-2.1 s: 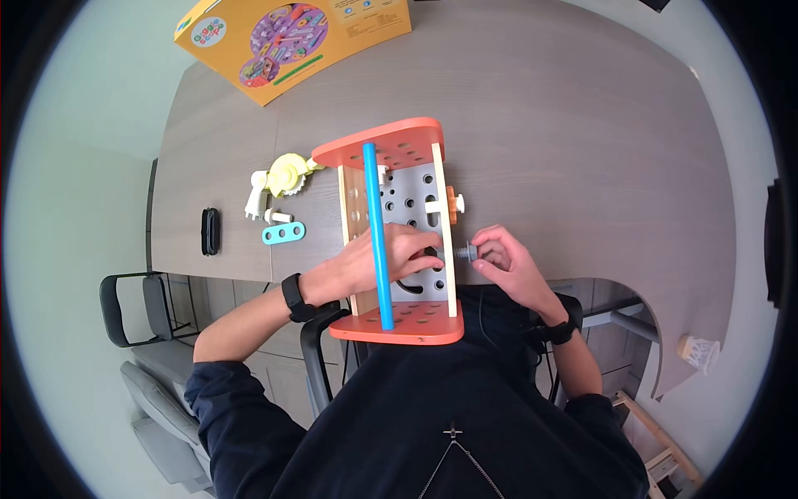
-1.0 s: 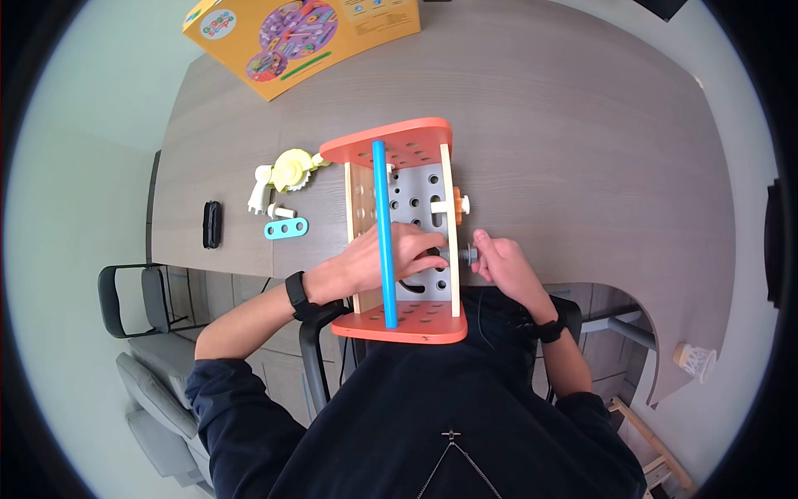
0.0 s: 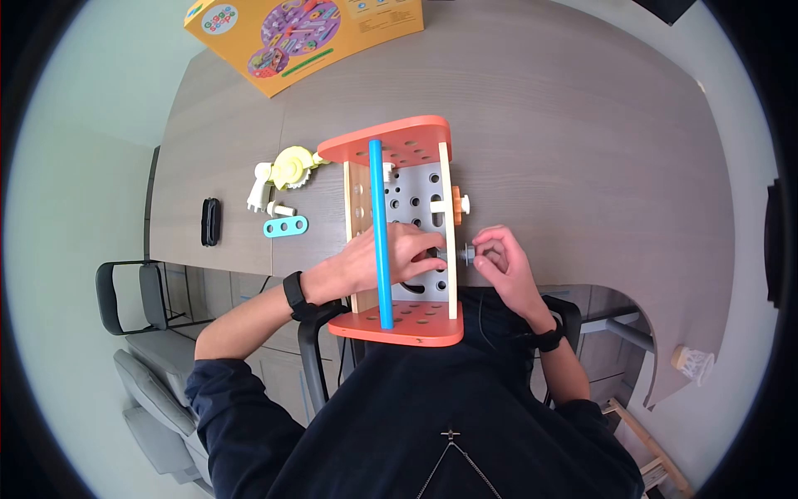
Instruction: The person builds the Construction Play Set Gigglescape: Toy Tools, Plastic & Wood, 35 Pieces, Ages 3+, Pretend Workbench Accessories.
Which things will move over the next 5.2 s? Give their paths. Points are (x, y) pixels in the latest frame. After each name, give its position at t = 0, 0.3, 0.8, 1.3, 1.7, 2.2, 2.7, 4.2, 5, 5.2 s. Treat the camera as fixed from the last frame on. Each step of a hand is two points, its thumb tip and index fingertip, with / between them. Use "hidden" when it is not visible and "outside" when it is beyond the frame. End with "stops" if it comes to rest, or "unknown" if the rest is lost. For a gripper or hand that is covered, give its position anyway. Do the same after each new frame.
wooden toy toolbox workbench: (400, 225) (401, 224) (402, 224) (402, 225) (403, 225) (404, 225) (403, 225) (402, 225) (438, 151) (408, 140)
gray toy bolt: (466, 254) (466, 254) (467, 255) (465, 256) (465, 256) (465, 256) (464, 255) hidden (519, 186) (464, 199)
left hand: (442, 267)/(435, 248) (444, 266)/(436, 248) (443, 267)/(436, 249) (441, 267)/(437, 247) (443, 266)/(437, 247) (443, 267)/(437, 248) (444, 267)/(438, 247) (441, 267)/(436, 247) (308, 211)/(318, 177) (270, 194)/(291, 165)
right hand: (477, 252)/(475, 242) (468, 254)/(466, 250) (474, 263)/(476, 249) (478, 252)/(476, 245) (470, 257)/(469, 272) (467, 253)/(464, 255) (469, 249)/(465, 246) (456, 263)/(462, 221) (474, 224)/(534, 119) (476, 215)/(449, 156)

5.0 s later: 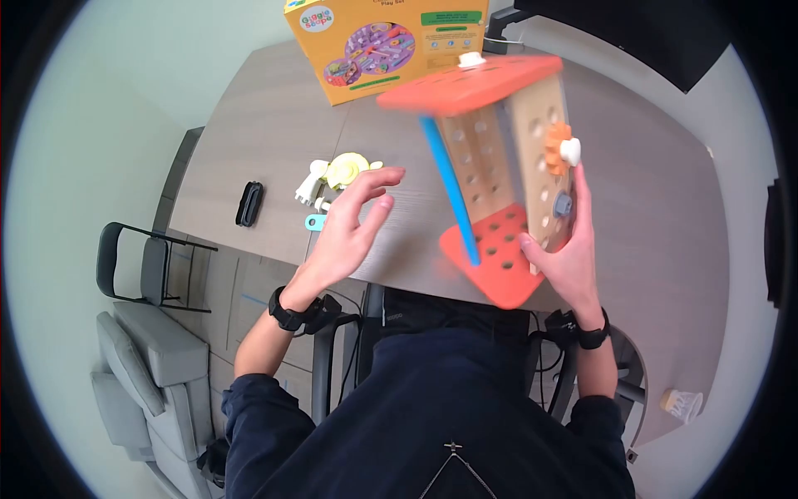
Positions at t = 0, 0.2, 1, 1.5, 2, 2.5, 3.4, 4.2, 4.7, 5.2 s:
wooden toy toolbox workbench: (505, 172) (483, 160) (447, 191) stops
gray toy bolt: (562, 205) (520, 211) (472, 239) stops
white toy bolt: (323, 205) (323, 205) (323, 205) (328, 192) (493, 191) (527, 193) (518, 204) stops
left hand: (388, 199)/(400, 174) (350, 178)/(368, 162) (313, 215)/(308, 198) (318, 196)/(310, 195) (477, 201)/(475, 191) (502, 208)/(501, 203) (504, 222)/(501, 191) (514, 223)/(515, 187) (507, 223)/(511, 184) (511, 215)/(522, 162)
right hand: (522, 235)/(575, 160) (519, 233)/(518, 174) (477, 242)/(447, 223) (486, 251)/(471, 212) (549, 200)/(533, 181) (533, 207)/(525, 193) (523, 207)/(526, 189) (516, 201)/(523, 192) (520, 223)/(520, 217) (521, 198)/(534, 194)

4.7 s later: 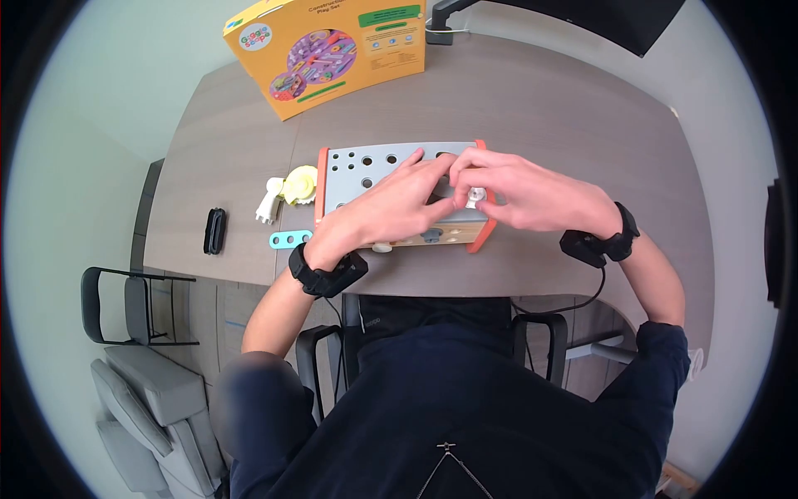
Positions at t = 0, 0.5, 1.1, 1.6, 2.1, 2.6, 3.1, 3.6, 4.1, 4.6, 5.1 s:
left hand: (463, 214)/(463, 174) (467, 205)/(471, 150) (477, 214)/(471, 130) (463, 217)/(472, 135) (472, 213)/(474, 128) (474, 223)/(471, 129) (449, 207)/(466, 131) (470, 218)/(473, 132) (465, 219)/(457, 170) stops
right hand: (475, 212)/(475, 206) (475, 187)/(488, 180) (464, 195)/(475, 186) (479, 210)/(474, 209) (472, 193)/(485, 181) (467, 199)/(467, 191) (473, 202)/(474, 194) (473, 198)/(484, 190) (471, 206)/(469, 196) (469, 213)/(470, 205) (473, 200)/(487, 192)

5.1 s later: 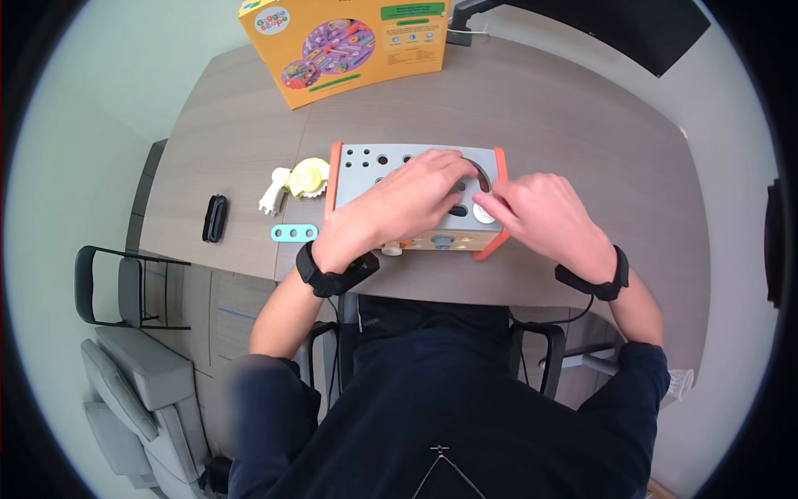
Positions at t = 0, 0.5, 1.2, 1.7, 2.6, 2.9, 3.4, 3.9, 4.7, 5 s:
yellow toy circular saw: (308, 178) (308, 178) (308, 178) (308, 178) (308, 178) (308, 178) (309, 178) (272, 122) (331, 158) (339, 166)
left hand: (465, 215)/(473, 176) (477, 214)/(482, 162) (478, 232)/(491, 169) (484, 230)/(481, 152) (481, 232)/(482, 176) (466, 208)/(469, 156) (282, 198)/(270, 181) (284, 154)/(294, 157) (338, 170)/(339, 140) (345, 167)/(345, 138)
right hand: (489, 209)/(503, 202) (485, 203)/(497, 196) (478, 206)/(508, 218) (472, 199)/(490, 195) (497, 208)/(507, 213) (472, 202)/(505, 211) (506, 174)/(537, 191) (454, 113)/(488, 129) (274, 87)/(309, 133) (276, 103)/(318, 140)

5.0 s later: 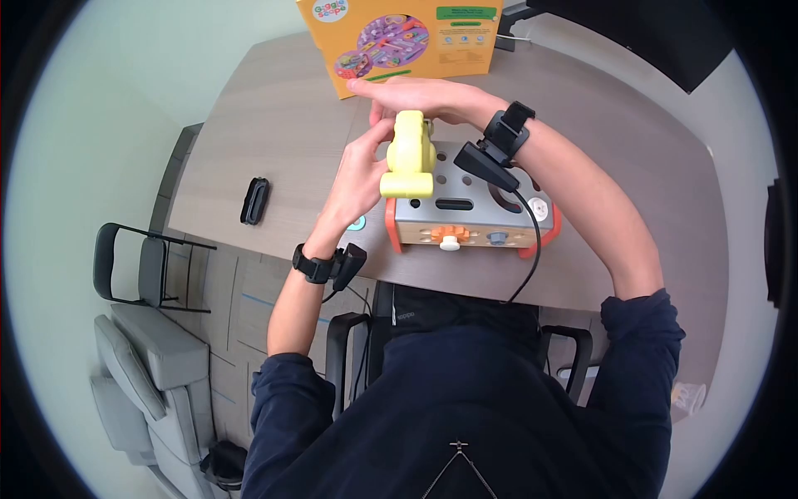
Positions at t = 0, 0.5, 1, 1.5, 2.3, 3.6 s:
teal three-hole strip: (355, 222) (355, 222) (355, 222) (336, 216) (416, 210) (400, 228)
black plastic case: (254, 201) (254, 201) (254, 201) (254, 201) (254, 201) (363, 122)
left hand: (409, 156)/(409, 128) (410, 160)/(407, 133) (395, 161)/(398, 137) (326, 229)/(324, 208) (393, 213)/(399, 185) (293, 183)/(271, 139)
right hand: (346, 86)/(380, 128) (354, 109)/(386, 137) (356, 101)/(388, 130) (458, 126)/(475, 131) (448, 227)/(453, 198) (547, 193)/(552, 141)

